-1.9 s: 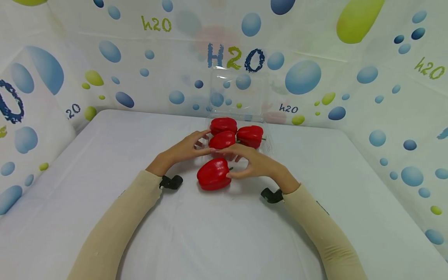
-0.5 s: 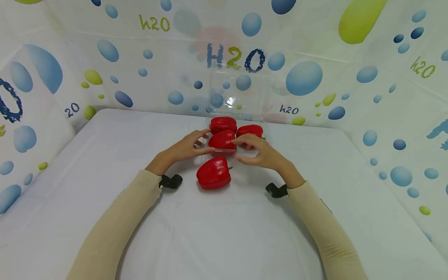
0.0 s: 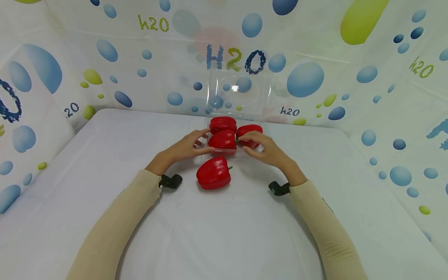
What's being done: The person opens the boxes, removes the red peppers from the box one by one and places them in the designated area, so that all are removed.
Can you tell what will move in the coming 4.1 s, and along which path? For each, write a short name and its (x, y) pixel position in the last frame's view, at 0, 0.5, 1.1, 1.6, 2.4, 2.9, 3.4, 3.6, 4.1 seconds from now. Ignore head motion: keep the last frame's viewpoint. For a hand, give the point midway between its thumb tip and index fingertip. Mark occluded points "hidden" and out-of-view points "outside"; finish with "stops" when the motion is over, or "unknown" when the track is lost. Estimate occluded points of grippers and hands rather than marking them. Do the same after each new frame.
right hand: (237, 146) (245, 139) (250, 137) stops

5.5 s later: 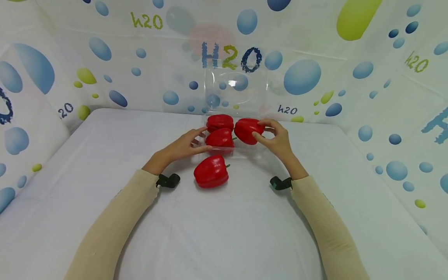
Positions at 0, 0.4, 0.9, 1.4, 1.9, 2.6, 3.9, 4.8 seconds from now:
red bell pepper: (249, 131) (248, 131) (247, 133) (247, 135) (247, 137) (248, 140) (246, 154) (246, 159)
right hand: (251, 128) (252, 127) (251, 128) (251, 131) (252, 132) (253, 134) (250, 148) (249, 153)

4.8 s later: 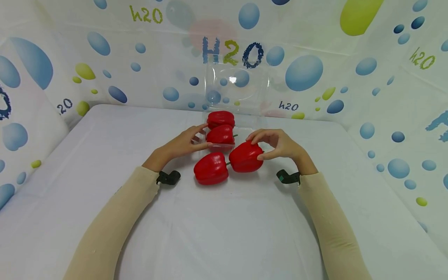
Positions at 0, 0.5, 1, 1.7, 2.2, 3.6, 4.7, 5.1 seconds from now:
red bell pepper: (246, 156) (246, 161) (247, 162) (249, 165) stops
right hand: (250, 151) (248, 157) (250, 158) (253, 159) (251, 159) (247, 145) (240, 133) (234, 134)

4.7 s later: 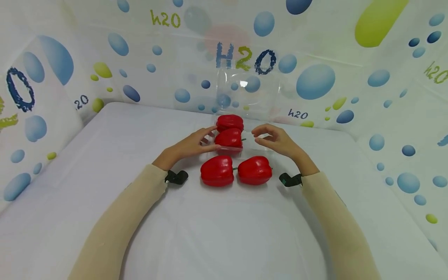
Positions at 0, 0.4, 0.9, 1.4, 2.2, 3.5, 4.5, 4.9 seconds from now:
right hand: (250, 137) (244, 138) (239, 139) (236, 138) stops

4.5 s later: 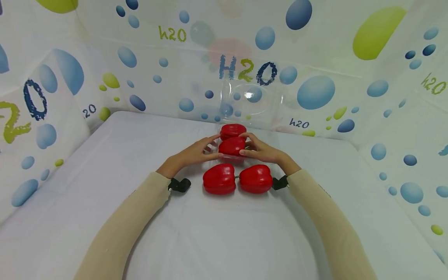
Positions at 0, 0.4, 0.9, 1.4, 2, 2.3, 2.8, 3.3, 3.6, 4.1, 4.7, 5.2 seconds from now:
red bell pepper: (232, 147) (233, 146) (233, 146) (234, 146) (234, 146) (235, 146) (237, 142) (236, 142) (236, 141) (238, 138) (243, 139) (246, 140)
right hand: (235, 146) (235, 145) (236, 144) (236, 144) (237, 142) (238, 142) (240, 137) (240, 137) (240, 136) (243, 132) (247, 133) (251, 134)

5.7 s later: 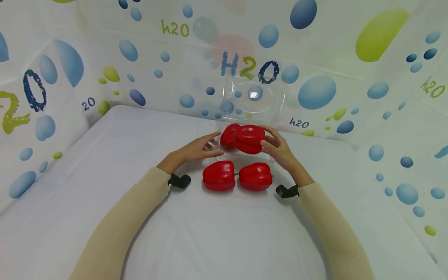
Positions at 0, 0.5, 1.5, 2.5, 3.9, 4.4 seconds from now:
red bell pepper: (250, 139) (252, 140) (255, 147) (256, 153) (241, 173) (231, 189)
right hand: (256, 134) (258, 134) (262, 140) (264, 146) (246, 166) (236, 181)

